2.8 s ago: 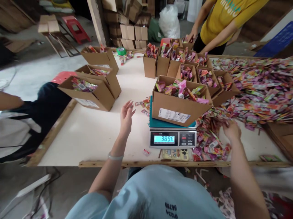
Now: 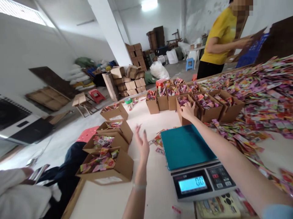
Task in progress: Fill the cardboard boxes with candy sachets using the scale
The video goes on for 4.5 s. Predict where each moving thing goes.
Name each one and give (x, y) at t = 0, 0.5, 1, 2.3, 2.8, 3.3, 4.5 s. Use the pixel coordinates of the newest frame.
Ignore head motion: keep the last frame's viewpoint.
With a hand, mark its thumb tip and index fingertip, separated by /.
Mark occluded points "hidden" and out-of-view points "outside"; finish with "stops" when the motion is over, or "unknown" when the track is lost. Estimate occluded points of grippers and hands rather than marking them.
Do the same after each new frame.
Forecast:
open cardboard box of sachets: (186, 109) (176, 105) (196, 142) (192, 138) stops
right hand: (181, 108)/(181, 109) (166, 106)/(165, 110) (194, 151)/(194, 151) unknown

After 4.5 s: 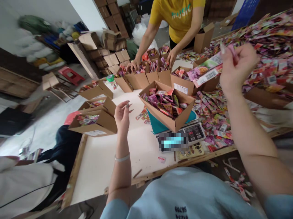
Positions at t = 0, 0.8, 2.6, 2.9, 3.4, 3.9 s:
open cardboard box of sachets: (124, 81) (124, 81) (124, 81) (121, 99) (115, 120) (136, 117)
pink candy sachets with barcode: (208, 69) (196, 73) hidden hidden hidden hidden
left hand: (128, 105)/(126, 103) (130, 107)/(129, 105) (111, 150)/(90, 158) (103, 154)/(72, 169) (85, 153)/(72, 157) (132, 135)/(131, 130)
right hand: (225, 44)/(223, 58) (198, 34)/(198, 50) (127, 123)/(130, 125) (118, 107)/(123, 101) (123, 125)/(130, 127) (148, 136)/(154, 138)

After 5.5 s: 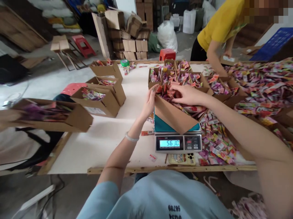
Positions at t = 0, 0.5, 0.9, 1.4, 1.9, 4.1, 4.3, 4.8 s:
open cardboard box of sachets: (155, 78) (155, 78) (155, 78) (155, 78) (155, 78) (137, 96) (137, 91) (178, 104)
handful of candy sachets: (173, 93) (183, 90) (200, 77) (228, 87) (247, 93) hidden hidden hidden
left hand: (154, 89)/(159, 86) (149, 87)/(154, 82) (148, 86)/(152, 81) (149, 86)/(152, 82) (146, 95)/(147, 92) (126, 103)/(134, 101) (126, 106)/(132, 103) (160, 115)/(160, 112)
right hand: (171, 101)/(169, 95) (182, 88)/(183, 89) (200, 66)/(209, 69) unknown

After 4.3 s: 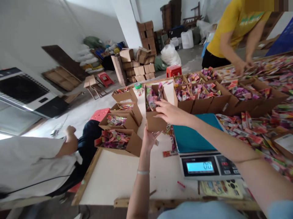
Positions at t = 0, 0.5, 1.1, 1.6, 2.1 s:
open cardboard box of sachets: (156, 109) (204, 120) (206, 119) stops
left hand: (147, 126)/(152, 122) (184, 132)/(183, 129) (171, 125)/(168, 121) (169, 124)/(166, 120) (167, 127)/(164, 122)
right hand: (156, 117)/(158, 118) (216, 136)/(214, 135) (234, 139)/(243, 129) (256, 128)/(250, 125) unknown

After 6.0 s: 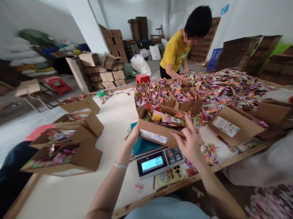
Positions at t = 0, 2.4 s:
open cardboard box of sachets: (161, 127) outside
left hand: (142, 120)/(147, 122) (124, 158)/(121, 152)

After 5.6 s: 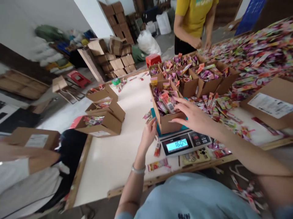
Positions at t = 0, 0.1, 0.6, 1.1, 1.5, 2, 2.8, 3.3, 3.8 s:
open cardboard box of sachets: (167, 108) (165, 110) (160, 109) (160, 111) (167, 108) stops
handful of candy sachets: (167, 101) (167, 101) (167, 101) (167, 101) (163, 102) (185, 80) (223, 84) hidden hidden
left hand: (155, 121)/(154, 118) (152, 121)/(151, 117) (142, 119)/(143, 113) (150, 119)/(137, 106) (155, 118)/(141, 105) (147, 121)/(131, 107) (146, 124)/(134, 114) (145, 127)/(136, 118) (166, 128)/(155, 114)
right hand: (173, 121)/(173, 115) (172, 122)/(170, 111) (198, 106)/(196, 94) (159, 118)/(150, 97) (164, 115)/(156, 111) (166, 80)/(170, 73) (208, 82)/(216, 78) unknown

